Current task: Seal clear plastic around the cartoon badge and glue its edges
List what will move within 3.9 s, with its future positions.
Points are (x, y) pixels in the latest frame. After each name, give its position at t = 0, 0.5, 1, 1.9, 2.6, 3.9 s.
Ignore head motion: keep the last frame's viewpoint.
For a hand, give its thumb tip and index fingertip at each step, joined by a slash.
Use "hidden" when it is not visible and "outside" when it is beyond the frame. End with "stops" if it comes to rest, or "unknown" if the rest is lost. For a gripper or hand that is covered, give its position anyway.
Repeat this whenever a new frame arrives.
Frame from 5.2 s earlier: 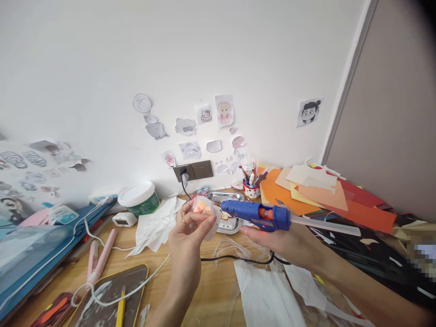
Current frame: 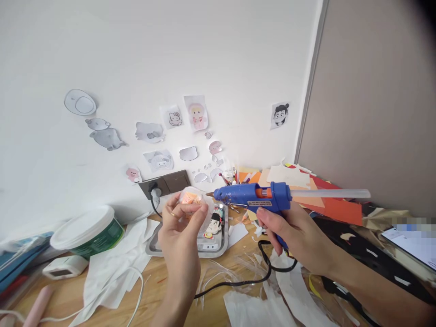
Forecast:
blue hot glue gun: (260, 197) (260, 202) (261, 188) (262, 185) (274, 174) (269, 178)
cartoon badge in clear plastic: (194, 204) (207, 209) (220, 214) (241, 235) (246, 223) (251, 233)
right hand: (256, 207)/(267, 231) (255, 215)/(260, 232) (240, 215)/(245, 208) (243, 214)/(250, 215) (253, 199)/(255, 196) (252, 209)/(250, 196)

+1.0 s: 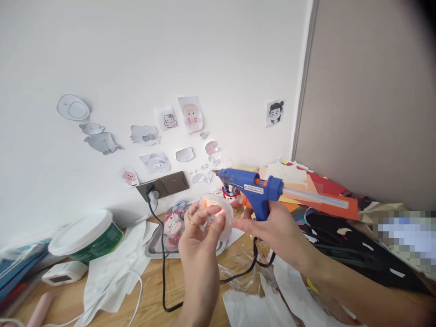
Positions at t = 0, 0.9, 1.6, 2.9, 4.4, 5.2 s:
blue hot glue gun: (255, 187) (256, 183) (267, 173) (262, 176) (272, 175) (265, 178)
cartoon badge in clear plastic: (215, 214) (236, 234) (240, 222) (245, 231) (233, 226) (224, 219)
left hand: (223, 216)/(219, 210) (231, 219)/(230, 220) (244, 226)/(239, 216) (249, 233)/(244, 228) (240, 219)/(237, 216) (225, 215)/(224, 208)
right hand: (234, 215)/(240, 207) (237, 213)/(244, 214) (247, 198)/(249, 195) (245, 208)/(245, 195) (249, 202)/(250, 193) (247, 201)/(248, 199)

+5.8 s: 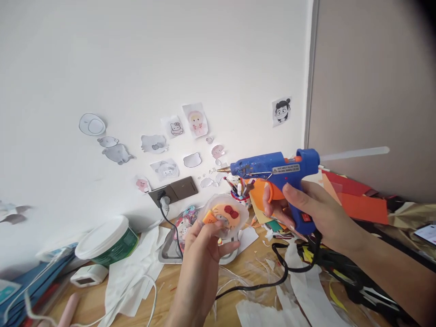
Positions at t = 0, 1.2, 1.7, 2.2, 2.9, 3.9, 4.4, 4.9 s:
blue hot glue gun: (282, 172) (271, 196) (266, 205) (262, 206) (266, 201) (265, 206) (264, 208) (262, 212)
cartoon badge in clear plastic: (224, 216) (207, 211) (209, 213) (209, 213) (215, 217) (207, 217) (205, 216) (204, 216)
left hand: (223, 217)/(225, 208) (209, 205)/(212, 204) (210, 207)/(215, 204) (211, 205)/(215, 201) (213, 206)/(220, 203) (215, 209)/(221, 209) (211, 207)/(219, 205) (214, 206)/(216, 201)
right hand: (279, 184)/(277, 210) (276, 206)/(272, 236) (267, 222)/(276, 243) (259, 218)/(265, 236) (266, 208)/(266, 233) unknown

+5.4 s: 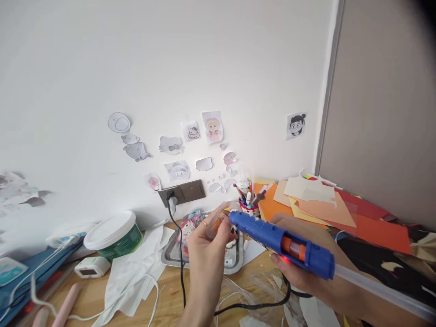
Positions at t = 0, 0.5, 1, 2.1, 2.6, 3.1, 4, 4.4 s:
blue hot glue gun: (283, 243) (287, 237) (285, 230) (286, 229) (286, 229) (286, 229) (289, 234) (287, 235)
right hand: (269, 251)/(277, 252) (273, 248)/(278, 249) (271, 239)/(271, 245) (273, 237)/(269, 240) unknown

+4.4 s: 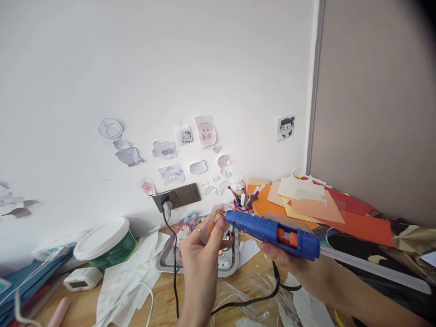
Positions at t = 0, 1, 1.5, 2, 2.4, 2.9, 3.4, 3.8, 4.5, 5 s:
blue hot glue gun: (276, 234) (279, 218) (280, 209) (285, 218) (282, 225) (280, 227) (281, 224) (271, 211) (277, 200) (277, 198)
cartoon badge in clear plastic: (213, 223) hidden hidden (222, 222) (214, 221) (215, 220) (215, 221) (214, 219) (220, 221) (220, 221)

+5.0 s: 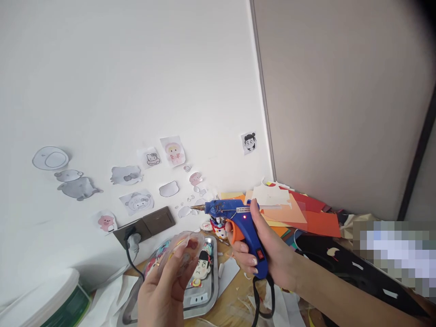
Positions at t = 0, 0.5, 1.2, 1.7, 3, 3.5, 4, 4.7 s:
blue hot glue gun: (238, 214) (241, 217) (239, 213) (237, 217) hidden hidden (241, 248) (239, 249)
cartoon badge in clear plastic: (185, 251) (185, 250) (186, 250) (186, 248) (172, 253) (176, 253) (179, 253) (179, 255)
left hand: (184, 244)/(190, 239) (185, 246)/(189, 241) (184, 244)/(189, 240) (184, 243)/(189, 239) (180, 251)/(177, 239) (182, 250)/(182, 240) (186, 247)/(187, 238) (185, 247)/(189, 238)
right hand: (251, 198)/(247, 244) (239, 214)/(236, 238) (242, 235)/(244, 245) (236, 228)/(241, 244) unknown

